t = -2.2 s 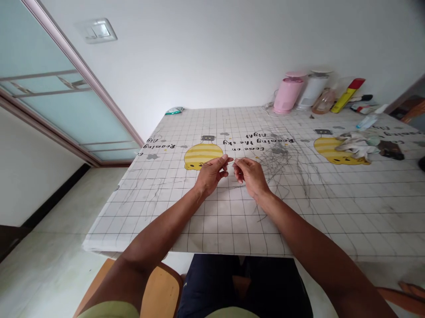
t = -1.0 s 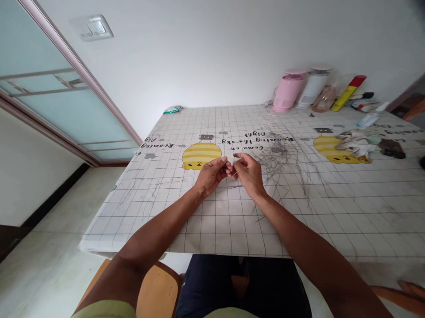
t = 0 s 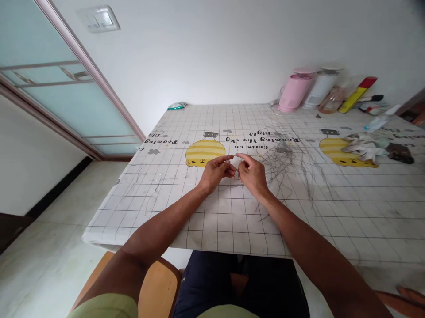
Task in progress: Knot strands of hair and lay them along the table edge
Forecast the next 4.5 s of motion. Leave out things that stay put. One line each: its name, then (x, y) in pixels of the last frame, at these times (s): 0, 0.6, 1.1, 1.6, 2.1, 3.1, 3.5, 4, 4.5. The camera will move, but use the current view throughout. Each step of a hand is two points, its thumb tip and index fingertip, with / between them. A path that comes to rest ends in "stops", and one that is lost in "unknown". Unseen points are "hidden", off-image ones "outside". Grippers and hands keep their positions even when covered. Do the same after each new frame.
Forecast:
left hand: (232, 160)/(234, 158) (233, 161)/(235, 160) (230, 167)/(235, 163) (229, 164)/(232, 160) (230, 164)/(231, 162) (230, 159)/(231, 171) (230, 160)/(231, 170) (232, 160)/(234, 158) (230, 155)/(234, 159)
right hand: (239, 164)/(233, 155) (238, 165)/(229, 160) (241, 164)/(231, 162) (236, 163)/(233, 161) (236, 165)/(229, 162) (236, 159)/(235, 164) (237, 158)/(234, 162) (239, 158)/(236, 160) (239, 158)/(239, 161)

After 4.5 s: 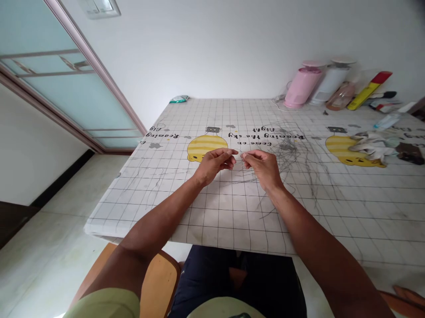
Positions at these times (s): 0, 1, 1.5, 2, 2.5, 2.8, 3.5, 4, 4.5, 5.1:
thin dark hair strand: (240, 155) (240, 157) (243, 165) (240, 158) (239, 157) (239, 156) (242, 158) (236, 157) (232, 160) (232, 158)
left hand: (233, 150)/(237, 155) (237, 159)/(239, 161) (246, 172)/(246, 175) (240, 161)/(241, 165) (235, 155)/(235, 159) (234, 154)/(237, 156) (241, 157)/(239, 160) (234, 157)/(233, 157) (227, 163)/(231, 159) (231, 158)/(230, 160)
right hand: (242, 154)/(242, 157) (248, 147)/(242, 153) (245, 152)/(243, 153) (247, 145)/(243, 154) (238, 155)/(237, 160) (241, 151)/(238, 155) (246, 151)/(246, 153) (239, 157)/(240, 160) (236, 161)/(236, 164) (240, 157)/(239, 158)

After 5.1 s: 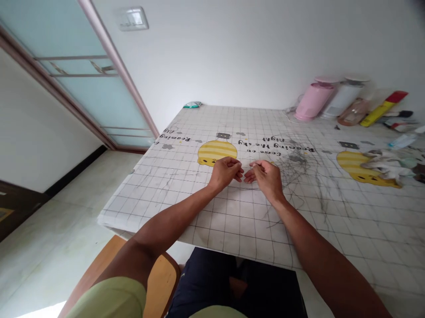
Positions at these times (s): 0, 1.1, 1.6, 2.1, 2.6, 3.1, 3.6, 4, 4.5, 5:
thin dark hair strand: (244, 164) (182, 130) hidden hidden hidden hidden hidden hidden hidden hidden
thin dark hair strand: hidden hidden hidden hidden hidden hidden (278, 165) (293, 158) (322, 154) (326, 155)
left hand: (244, 165)/(243, 167) (183, 130)/(182, 129) (182, 125)/(180, 129) (222, 160)/(224, 165) (244, 161)/(246, 165) (225, 153)/(228, 154) (232, 158)/(235, 160) (233, 159)/(236, 161) (235, 161)/(237, 163) (238, 161)/(240, 164)
right hand: (252, 164)/(251, 166) (244, 171)/(242, 174) (252, 165)/(250, 168) unknown

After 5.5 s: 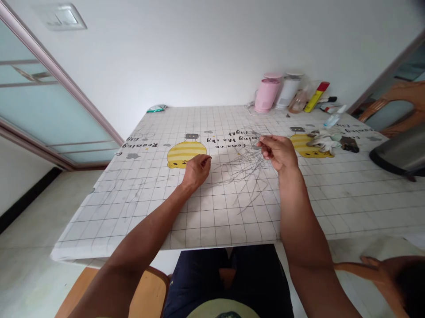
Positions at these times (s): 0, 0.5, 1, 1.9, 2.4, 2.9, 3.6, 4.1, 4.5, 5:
thin dark hair strand: (259, 142) (276, 134) (255, 142) (217, 155) (215, 159) (214, 162) (215, 163) (216, 161) (217, 161) (213, 159)
left hand: (210, 160)/(212, 162) (210, 160)/(213, 163) (211, 159)/(213, 163) (212, 150)/(214, 155) (213, 157)/(211, 152) (209, 158)/(209, 150) (212, 166)/(209, 153) (210, 163)/(213, 157) (211, 164)/(215, 158) (209, 161)/(210, 153)
right hand: (257, 137)/(261, 141) (276, 128)/(275, 131) unknown

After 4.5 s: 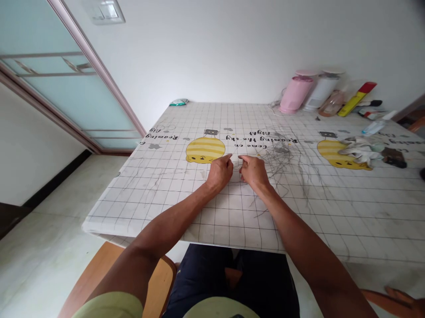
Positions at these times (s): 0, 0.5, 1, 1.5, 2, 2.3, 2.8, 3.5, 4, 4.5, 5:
right hand: (242, 163)/(235, 158) (237, 156)/(234, 159) (243, 156)/(237, 157) (242, 159)/(239, 164) (240, 161)/(239, 166) (238, 158)/(238, 163) (247, 155)/(243, 161) (244, 160)/(240, 164) (244, 157)/(238, 154) (244, 157)/(241, 157) (241, 154)/(241, 157)

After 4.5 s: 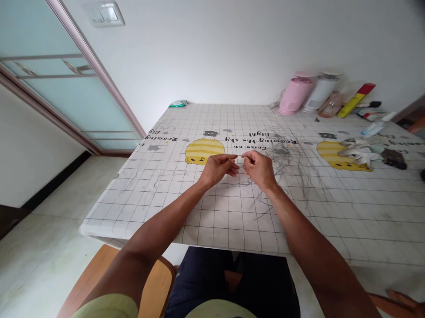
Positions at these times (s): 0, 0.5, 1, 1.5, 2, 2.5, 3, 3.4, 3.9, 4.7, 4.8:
left hand: (236, 160)/(239, 157) (235, 158)/(238, 159) (237, 160)/(239, 162) (242, 171)/(245, 173) (242, 162)/(241, 165) (231, 153)/(231, 155) (239, 163)/(240, 167) (237, 159)/(237, 163) (232, 157)/(234, 162) (235, 156)/(235, 160) (236, 157)/(235, 161)
right hand: (243, 158)/(241, 158) (241, 156)/(240, 159) (244, 155)/(244, 164) (243, 154)/(242, 158) (256, 143)/(249, 150) (246, 148)/(241, 157) (251, 147)/(243, 154) (245, 150)/(242, 159) (237, 159)/(237, 163) stops

